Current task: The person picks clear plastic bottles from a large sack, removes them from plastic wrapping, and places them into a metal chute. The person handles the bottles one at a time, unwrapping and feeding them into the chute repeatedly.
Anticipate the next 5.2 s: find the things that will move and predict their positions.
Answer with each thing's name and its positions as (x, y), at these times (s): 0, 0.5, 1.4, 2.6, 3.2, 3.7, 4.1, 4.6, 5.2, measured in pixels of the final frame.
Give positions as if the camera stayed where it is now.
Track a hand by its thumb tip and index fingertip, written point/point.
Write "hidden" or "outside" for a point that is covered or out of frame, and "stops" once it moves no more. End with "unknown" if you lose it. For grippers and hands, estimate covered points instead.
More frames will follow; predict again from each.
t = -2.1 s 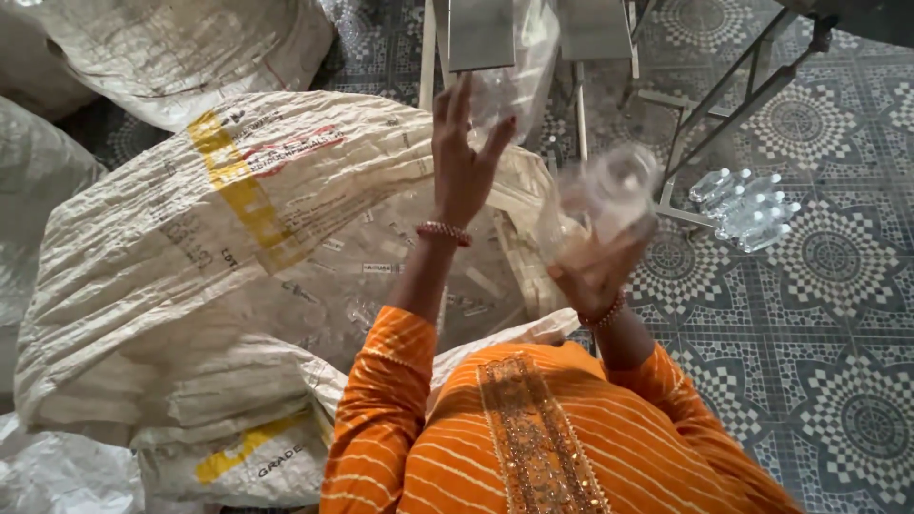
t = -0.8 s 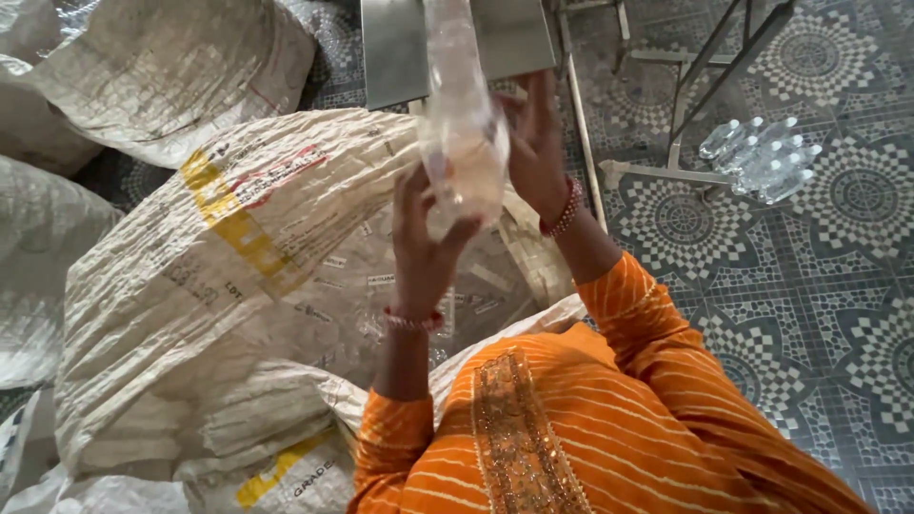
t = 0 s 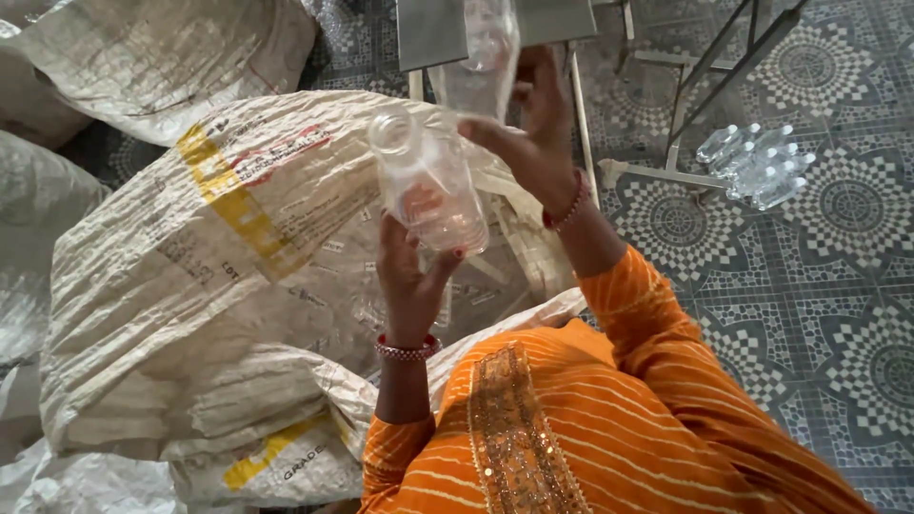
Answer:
clear plastic bottle with white label: (481, 60) (642, 172) (509, 117) (479, 100) (466, 276) (369, 394) (375, 434) (379, 399) (390, 387)
clear plastic bottle with white label: (431, 186) (512, 125) (497, 27) hidden (493, 175) (450, 356) (441, 395) (462, 372) (456, 346)
clear plastic bottle with white label: hidden hidden hidden hidden (496, 74) (493, 270) (504, 329) (523, 121) (490, 48)
left hand: (465, 245)/(425, 193) (520, 211)/(470, 146) (464, 132)/(445, 86) (505, 153)/(433, 52) (461, 329)/(481, 220) (374, 416)/(428, 323) (394, 410)/(455, 331) (402, 382)/(469, 325) (370, 429)/(436, 346)
right hand: (463, 131)/(506, 37) (591, 229)/(663, 152) (487, 185)/(534, 104) (520, 74)/(512, 37) (506, 237)/(538, 85) (510, 329)/(519, 239) (524, 380)/(532, 290) (520, 179)/(575, 106) (489, 134)/(533, 56)

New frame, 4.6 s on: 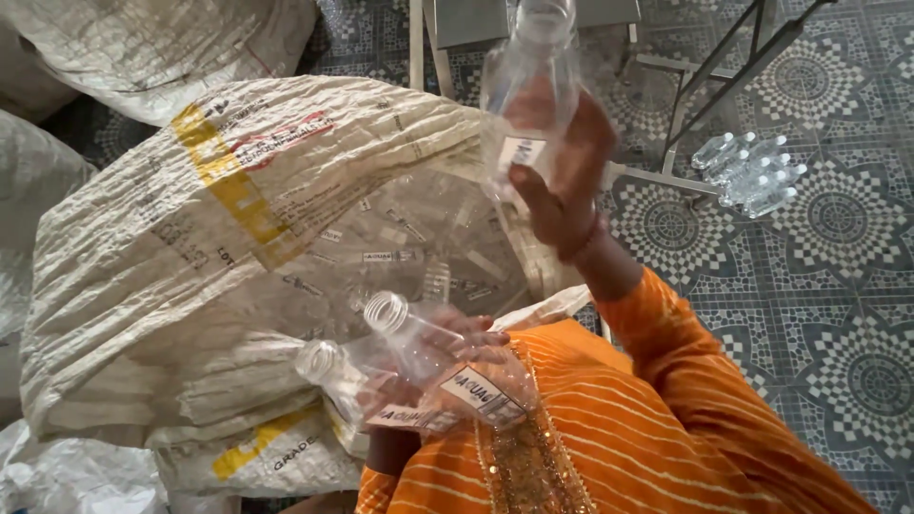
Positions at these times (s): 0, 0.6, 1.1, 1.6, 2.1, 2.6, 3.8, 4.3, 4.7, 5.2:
clear plastic bottle with white label: (371, 388) (377, 378) (396, 306) (391, 325) (405, 276) (528, 86) (499, 65) outside stops
clear plastic bottle with white label: (457, 361) (451, 334) (537, 196) (530, 40) (490, 54) hidden hidden hidden hidden hidden
clear plastic bottle with white label: (530, 103) (497, 30) (497, 30) hidden hidden hidden hidden hidden hidden hidden
clear plastic bottle with white label: hidden hidden hidden hidden hidden hidden hidden (388, 246) (437, 236) (511, 119)
left hand: (396, 370)/(464, 316) (362, 417)/(430, 335) (383, 343)/(422, 267) (377, 349)/(404, 279) (434, 313)/(397, 249) (434, 326)/(435, 257) (387, 294)/(333, 303) (402, 255)/(346, 248) (459, 321)/(425, 305) (477, 274)/(456, 264)
right hand: (521, 166)/(579, 93) (491, 120)/(537, 44) (502, 275)/(564, 166) (480, 42)/outside (445, 346)/(442, 255) (515, 175)/(570, 86) (521, 137)/(580, 68) (527, 176)/(569, 126) (491, 261)/(498, 132) (486, 192)/(561, 100)

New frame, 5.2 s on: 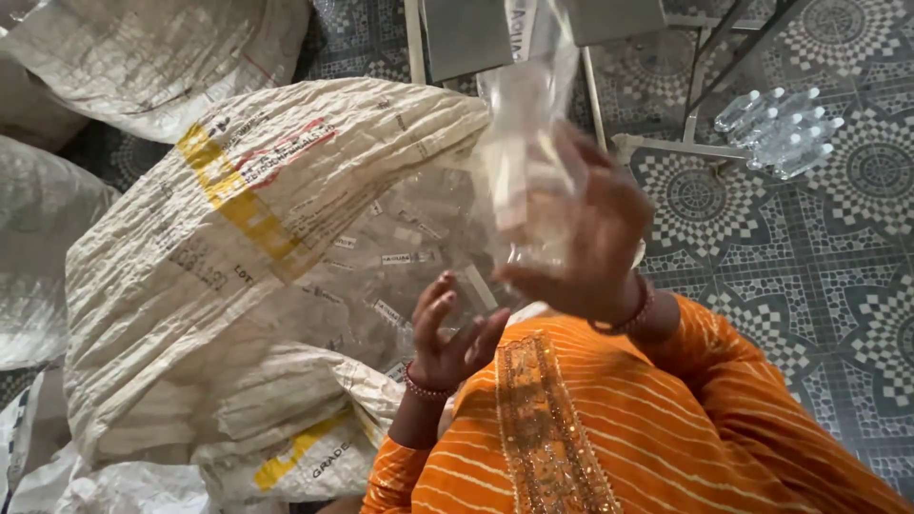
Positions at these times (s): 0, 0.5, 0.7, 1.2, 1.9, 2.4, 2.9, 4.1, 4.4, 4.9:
clear plastic bottle with white label: (531, 50) (531, 50) (531, 50) (531, 50) (531, 50) (553, 126) (569, 238) (770, 357) (580, 134) (578, 120)
clear plastic bottle with white label: (528, 183) (537, 121) (538, 130) (529, 139) (508, 158) (428, 205) (321, 258) (512, 172) (451, 244) (449, 250)
left hand: (503, 317)/(480, 318) (500, 318)/(466, 290) (515, 319)/(439, 252) (549, 272)/(471, 164) (546, 233)/(465, 144) (463, 250)/(410, 160) (383, 293)/(330, 240) (508, 256)/(451, 198) (470, 291)/(422, 246) (464, 300)/(427, 254)
right hand: (507, 257)/(585, 165) (499, 220)/(599, 109) (508, 238)/(595, 112) (517, 239)/(581, 122) (523, 232)/(569, 147) (519, 197)/(568, 78) (530, 272)/(573, 160) (680, 379)/(725, 248) (562, 200)/(598, 108) (549, 185)/(598, 95)

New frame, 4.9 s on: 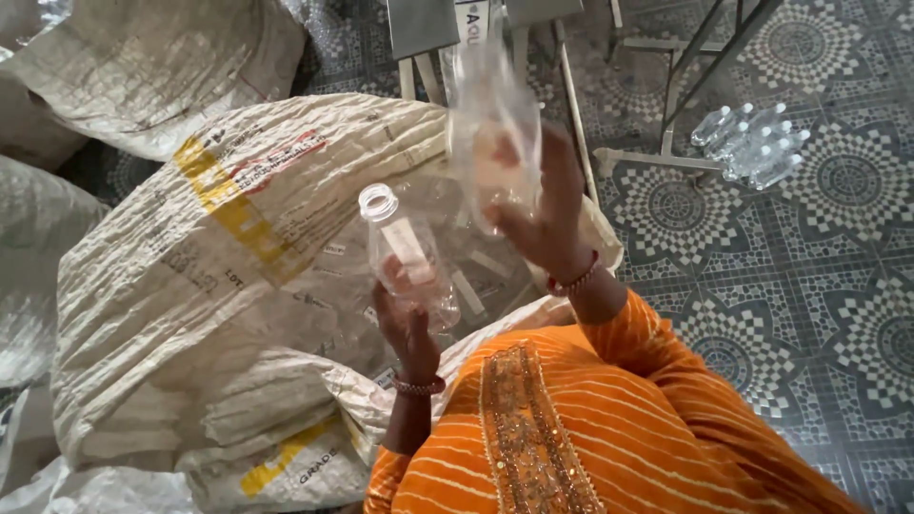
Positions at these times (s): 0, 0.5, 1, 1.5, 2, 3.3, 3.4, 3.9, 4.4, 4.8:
clear plastic bottle with white label: (494, 136) (646, 220) (568, 207) (716, 264) (531, 114) (440, 184) (448, 182) (446, 184) (465, 186) (463, 193)
clear plastic bottle with white label: (408, 260) (473, 75) (436, 107) (514, 178) (417, 234) (475, 296) (486, 292) (484, 294) (497, 291) (482, 306)
left hand: (421, 306)/(389, 264) (479, 170)/(428, 123) (427, 159)/(375, 124) (489, 253)/(449, 191) (428, 292)/(375, 257) (468, 376)/(447, 283) (476, 376)/(449, 280) (477, 374)/(454, 270) (481, 378)/(459, 271) (476, 384)/(478, 279)
right hand: (487, 195)/(526, 116) (561, 258)/(625, 178) (527, 269)/(576, 168) (580, 281)/(624, 179) (527, 166)/(545, 104) (508, 314)/(509, 198) (508, 321)/(507, 201) (515, 333)/(522, 207) (518, 345)/(535, 221) (522, 343)/(550, 213)

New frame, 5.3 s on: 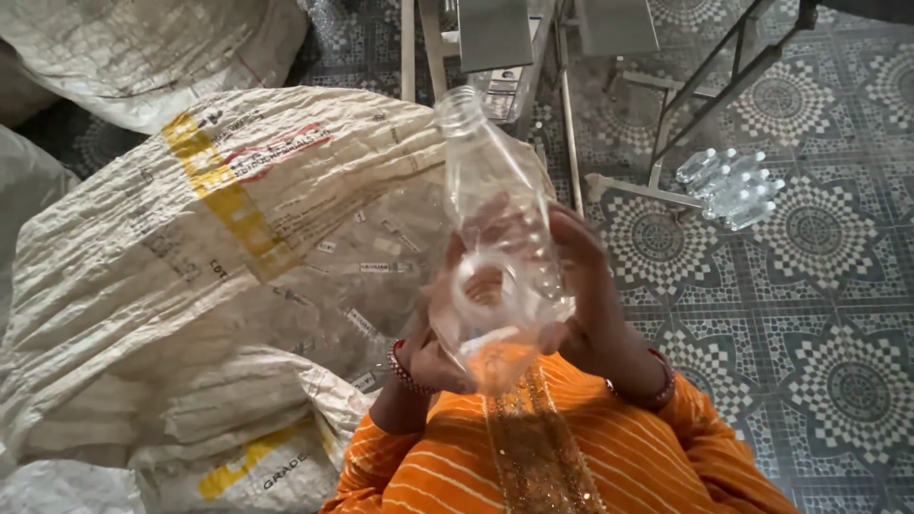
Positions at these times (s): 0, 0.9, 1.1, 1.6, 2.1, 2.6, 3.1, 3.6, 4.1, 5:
clear plastic bottle with white label: (497, 193) (520, 98) (509, 89) (678, 174) (662, 180) (670, 218) (693, 220) (536, 130) (536, 121) (619, 200)
clear plastic bottle with white label: (486, 317) (463, 253) (469, 235) (497, 182) (506, 74) (513, 155) (495, 204) (436, 231) (429, 213) (503, 84)
left hand: (497, 335)/(497, 217) (471, 328)/(425, 225) (476, 310)/(424, 231) (509, 264)/(478, 195) (523, 138)/(469, 81) (509, 246)/(467, 176) (500, 286)/(445, 228) (455, 295)/(398, 249) (455, 287)/(388, 239) (507, 133)/(461, 76)
right hand: (537, 332)/(555, 226) (524, 186)/(549, 126) (503, 166)/(534, 104) (600, 224)/(660, 196) (617, 232)/(686, 221) (597, 256)/(629, 224) (688, 248)/(679, 219) (526, 203)/(567, 138) (525, 202)/(536, 144) (600, 250)/(612, 205)

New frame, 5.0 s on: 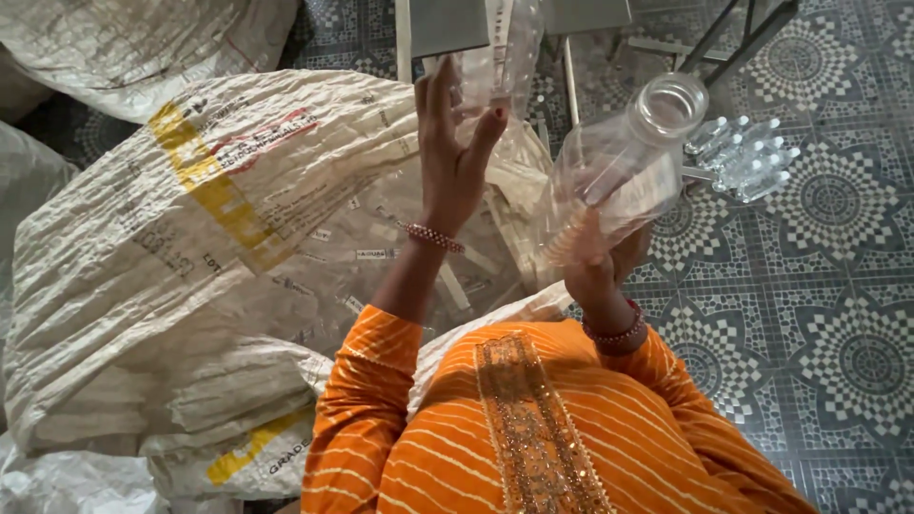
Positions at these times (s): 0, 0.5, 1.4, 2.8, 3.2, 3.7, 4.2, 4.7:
clear plastic bottle with white label: (617, 178) (665, 188) (547, 111) (675, 186) (577, 132) (534, 94) (647, 215) (627, 200)
clear plastic bottle with white label: (496, 60) (531, 131) (443, 212) (535, 143) (437, 179) (446, 179) (512, 136) (508, 65)
left hand: (500, 112)/(452, 53) (510, 215)/(465, 137) (454, 277)/(416, 215) (505, 225)/(465, 154) (460, 251)/(401, 212) (459, 261)/(416, 204) (492, 225)/(453, 151) (485, 122)/(452, 61)
right hand: (598, 231)/(611, 185) (611, 230)/(620, 185) (542, 194)/(561, 126) (615, 234)/(638, 181) (567, 202)/(586, 140) (525, 136)/(536, 89) (620, 265)/(643, 216) (606, 264)/(632, 212)

